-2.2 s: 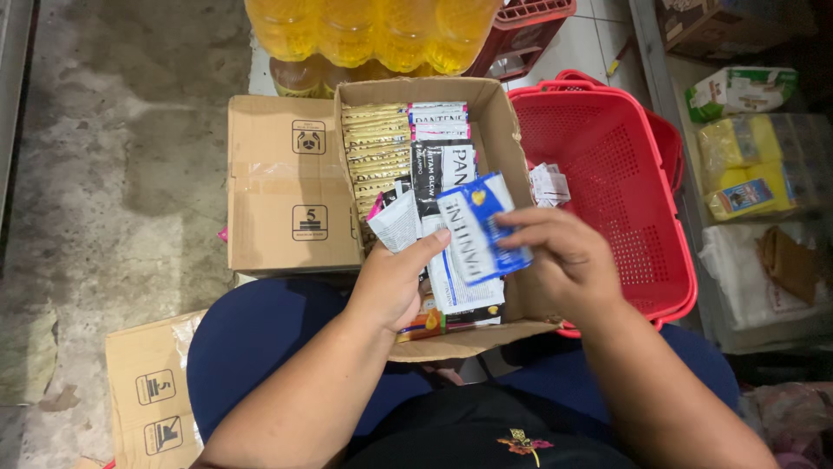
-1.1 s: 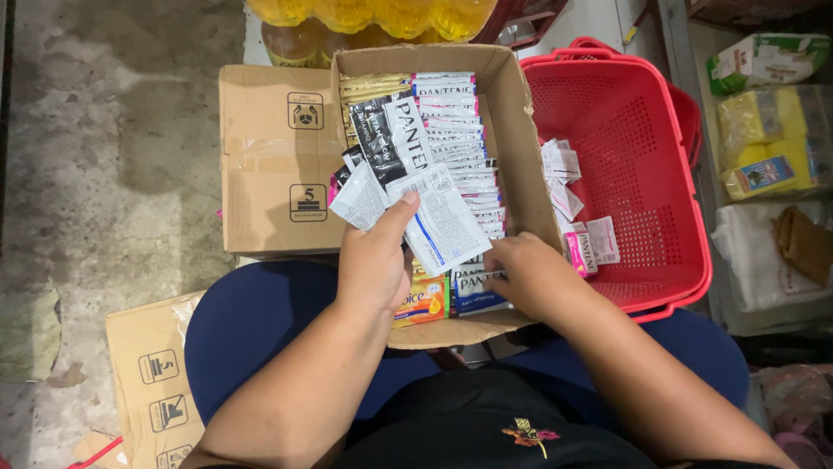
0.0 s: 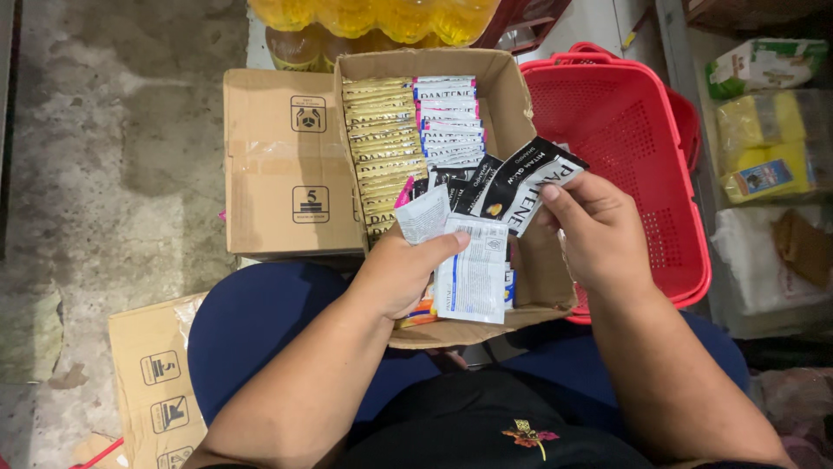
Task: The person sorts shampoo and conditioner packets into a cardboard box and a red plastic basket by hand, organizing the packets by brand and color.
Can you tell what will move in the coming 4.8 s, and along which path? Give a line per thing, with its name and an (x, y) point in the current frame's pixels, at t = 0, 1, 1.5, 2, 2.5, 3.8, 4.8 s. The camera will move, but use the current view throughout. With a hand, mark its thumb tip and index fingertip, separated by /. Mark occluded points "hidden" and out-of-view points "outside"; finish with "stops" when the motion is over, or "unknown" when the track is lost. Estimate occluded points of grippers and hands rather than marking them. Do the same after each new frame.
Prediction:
fanned bunch of mixed shampoo sachets: (449, 228) (417, 189) (435, 200) (416, 191) (414, 192) (388, 179) (429, 197)
black and white Pantene sachet: (530, 185) (471, 292) (478, 299) (478, 299) (478, 299) hidden hidden
blue and white Pantene sachet: (471, 270) (441, 222) (471, 240) (497, 231) (483, 246) (467, 293) (475, 294)
blue and white Pantene sachet: hidden hidden hidden (443, 227) (444, 220) (425, 206) (465, 235)
black and white Pantene sachet: hidden (425, 143) (461, 160) (435, 150) (440, 146) (395, 132) (461, 159)
pink and white Pantene sachet: (422, 215) (365, 195) (388, 206) (370, 200) (369, 198) (335, 193) (385, 205)
left hand: (463, 240)/(473, 211) (418, 201)/(420, 172) (435, 210)/(438, 180) (418, 201)/(413, 168) (417, 199)/(416, 167) (385, 189)/(385, 162) (434, 209)/(434, 175)
right hand: (548, 189)/(540, 191) (479, 300)/(465, 260) (494, 245)/(489, 222) (550, 239)/(533, 231) (508, 255)/(511, 185) (481, 296)/(466, 263) (500, 239)/(495, 215)

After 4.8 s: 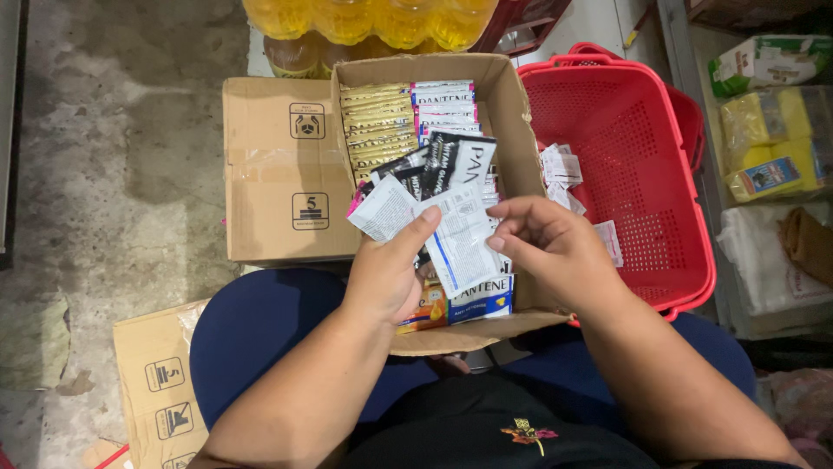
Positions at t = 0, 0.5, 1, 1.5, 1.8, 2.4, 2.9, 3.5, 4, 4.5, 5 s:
fanned bunch of mixed shampoo sachets: (427, 202) (400, 191) (392, 183) (390, 183) (388, 185) (387, 185) (380, 183) (383, 185) (429, 223) (375, 195) (374, 196)
blue and white Pantene sachet: (463, 240) (488, 243) (491, 280) (472, 287) (466, 289) (459, 293) (474, 296) (471, 293) (479, 294) hidden hidden
black and white Pantene sachet: (458, 164) (428, 174) (421, 169) (419, 168) (418, 167) (415, 168) (408, 165) (413, 167) (491, 219) (473, 299) (464, 244)
black and white Pantene sachet: hidden hidden hidden hidden hidden hidden hidden hidden (447, 219) (393, 195) (392, 194)
pink and white Pantene sachet: (383, 211) (358, 203) (352, 200) (350, 201) (348, 201) (348, 203) (340, 201) (344, 202) (404, 214) (341, 202) (340, 204)
left hand: (432, 214)/(431, 180) (402, 198)/(412, 179) (396, 195)/(406, 177) (395, 195)/(403, 176) (393, 196)/(399, 175) (392, 195)/(402, 176) (386, 193)/(396, 173) (389, 196)/(398, 174) (444, 223)/(457, 211) (385, 192)/(400, 170) (383, 194)/(399, 173)
right hand: (499, 242)/(494, 219) (525, 246)/(526, 242) (512, 262)/(500, 235) (495, 296)/(486, 256) (473, 286)/(466, 256) (471, 306)/(445, 269) (494, 297)/(492, 275) (481, 301)/(476, 260) (506, 219)/(507, 203) (488, 315)/(473, 261) (478, 251)/(475, 216)

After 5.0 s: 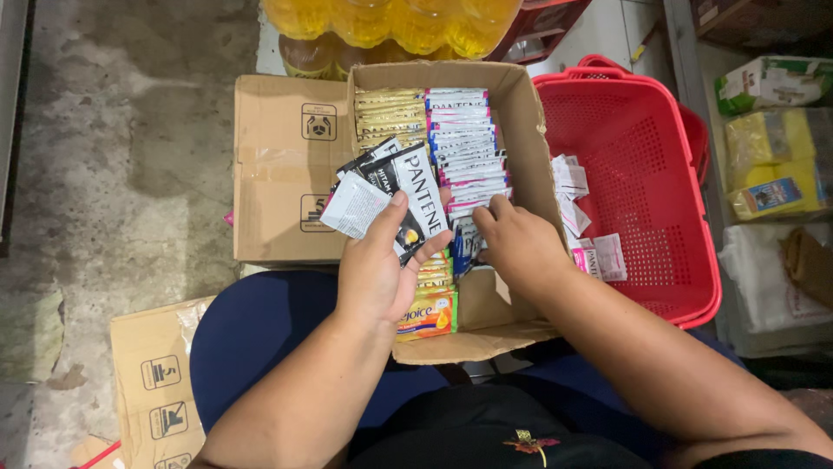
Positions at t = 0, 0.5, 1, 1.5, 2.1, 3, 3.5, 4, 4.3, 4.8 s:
fanned bunch of mixed shampoo sachets: (388, 199) (393, 200) (403, 203) (425, 220) (388, 197) (422, 218) (423, 222) (411, 214) (412, 215) (419, 221)
black and white Pantene sachet: (474, 250) (473, 250) (478, 265) (477, 275) (477, 275) hidden hidden hidden hidden hidden
black and white Pantene sachet: (409, 198) (414, 201) (424, 206) (447, 223) (505, 246) (485, 278) (485, 278) hidden hidden hidden
black and white Pantene sachet: hidden hidden hidden hidden (401, 193) (446, 215) (521, 205) (482, 281) (482, 281) (477, 266)
pink and white Pantene sachet: (354, 206) (367, 206) (375, 208) (394, 211) (359, 199) (387, 219) (399, 211) (378, 207) (379, 206) (393, 210)
black and white Pantene sachet: hidden hidden hidden hidden hidden hidden (441, 229) (427, 218) (428, 220) (436, 224)
left hand: (398, 197)/(413, 178) (405, 197)/(420, 178) (414, 203)/(428, 183) (419, 209)/(459, 196) (394, 195)/(413, 178) (418, 203)/(463, 198) (431, 208)/(452, 201) (413, 198)/(431, 178) (414, 199)/(434, 178) (429, 208)/(450, 192)
right hand: (486, 257)/(484, 222) (476, 264)/(478, 222) (485, 290)/(488, 254) (490, 285)/(484, 258) (531, 243)/(533, 231) (495, 247)/(492, 223) (537, 209)/(536, 198) (504, 281)/(492, 265) (489, 278)/(485, 258) (492, 280)/(487, 234)

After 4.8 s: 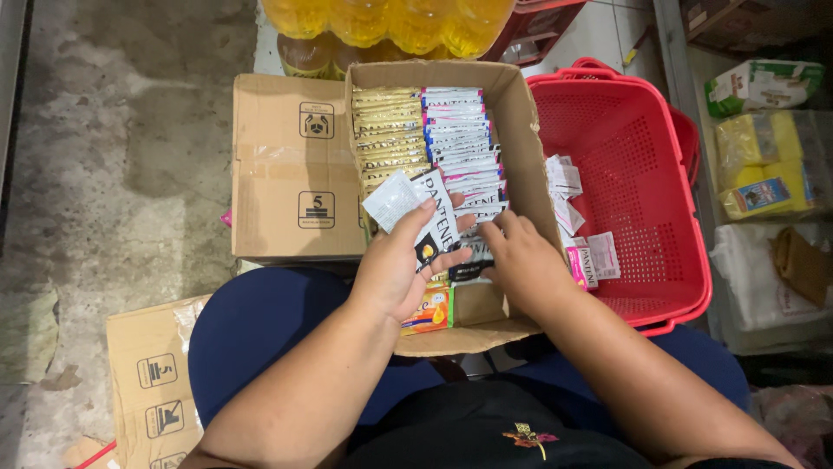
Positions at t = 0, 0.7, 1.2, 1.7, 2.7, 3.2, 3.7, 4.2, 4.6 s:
fanned bunch of mixed shampoo sachets: (416, 218) (468, 256) (432, 231) (416, 206) (448, 232) hidden hidden hidden hidden
black and white Pantene sachet: (474, 263) (478, 278) (482, 292) (482, 292) hidden hidden hidden hidden hidden
pink and white Pantene sachet: (393, 202) (482, 256) (511, 225) (500, 256) (483, 286) (483, 286) (483, 286) hidden hidden
black and white Pantene sachet: (433, 219) hidden hidden hidden (486, 235) (484, 291) (494, 300) hidden hidden
black and white Pantene sachet: hidden hidden hidden hidden hidden (410, 210) (473, 239) (483, 294) (493, 287)
left hand: (427, 204)/(447, 189) (497, 290)/(498, 239) (431, 214)/(461, 205) (437, 213)/(442, 184) (472, 235)/(479, 220) (415, 204)/(433, 189) (473, 248)/(483, 225) (442, 220)/(436, 179) (490, 300)/(484, 296)
right hand: (489, 276)/(484, 231) (490, 260)/(490, 235) (552, 250)/(539, 241) (516, 262)/(514, 243) (504, 236)/(500, 233) (497, 289)/(484, 274) (511, 230)/(505, 212) (496, 293)/(488, 270) (510, 277)/(511, 222)

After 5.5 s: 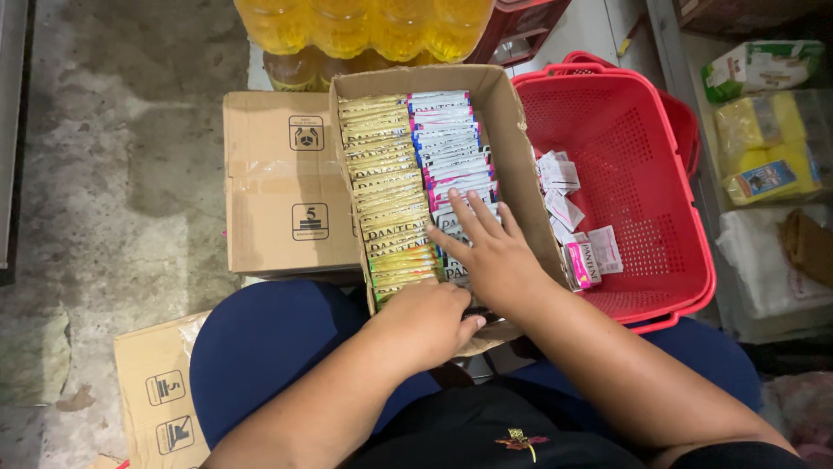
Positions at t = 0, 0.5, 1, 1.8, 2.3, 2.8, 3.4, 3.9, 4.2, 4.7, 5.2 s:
black and white Pantene sachet: (466, 280) (473, 293) (480, 306) (480, 306) (480, 306) (480, 306) (480, 306) (480, 306) hidden hidden hidden
stack of black and white Pantene sachets: hidden hidden hidden (480, 203) (541, 198) (531, 293) (465, 266) (354, 195) (393, 202) (414, 221) (454, 265)
black and white Pantene sachet: hidden hidden hidden hidden hidden hidden (502, 256) (458, 252) (484, 306) (471, 295) (474, 312)
left hand: (481, 324)/(458, 313) (481, 317)/(460, 305) (414, 236)/(414, 214) (318, 220)/(321, 219) (371, 218)/(372, 198) (475, 275)/(517, 267) (477, 291)/(461, 219) (357, 202)/(333, 162) (394, 214)/(373, 172) (413, 231)/(398, 188) (459, 282)/(458, 243)
right hand: (464, 270)/(429, 226) (472, 268)/(442, 219) (583, 216)/(575, 188) (489, 241)/(479, 197) (538, 214)/(530, 193) (502, 321)/(534, 265) (521, 265)/(523, 233) (490, 255)/(490, 243) (506, 302)/(508, 290) (486, 311)/(483, 268) (497, 262)/(505, 235)

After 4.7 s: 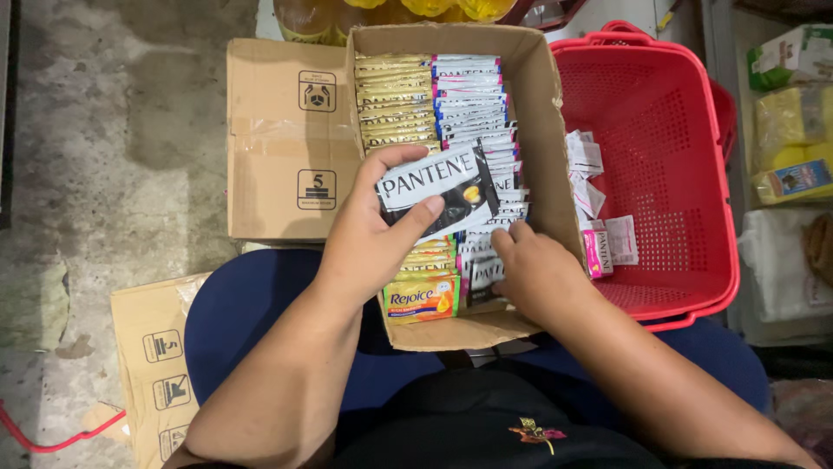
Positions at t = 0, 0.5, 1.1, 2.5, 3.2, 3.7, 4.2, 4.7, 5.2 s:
stack of black and white Pantene sachets: (437, 193) (476, 244) (442, 202) (469, 245) (475, 251) (454, 219) (467, 234) (453, 212) (445, 199)
black and white Pantene sachet: (487, 276) (495, 295) hidden hidden hidden hidden hidden hidden hidden
black and white Pantene sachet: hidden (480, 241) (498, 284) (493, 298) hidden hidden hidden hidden hidden
black and white Pantene sachet: hidden hidden hidden hidden (521, 250) (488, 291) (494, 294) (494, 294) hidden
black and white Pantene sachet: hidden hidden hidden hidden hidden hidden (466, 234) (500, 260) (490, 284)
left hand: (436, 203)/(423, 154) (482, 263)/(483, 220) (441, 199)/(437, 174) (472, 233)/(473, 207) (485, 262)/(483, 229) (457, 210)/(453, 186) (464, 231)/(470, 200) (457, 211)/(464, 181) (439, 194)/(441, 162)
right hand: (501, 294)/(502, 248) (523, 244)/(534, 215) (534, 273)/(536, 269) (514, 256)/(509, 246) (523, 247)/(525, 231) (496, 286)/(500, 267) (504, 261)/(506, 224) (537, 256)/(527, 239) (498, 286)/(504, 244)

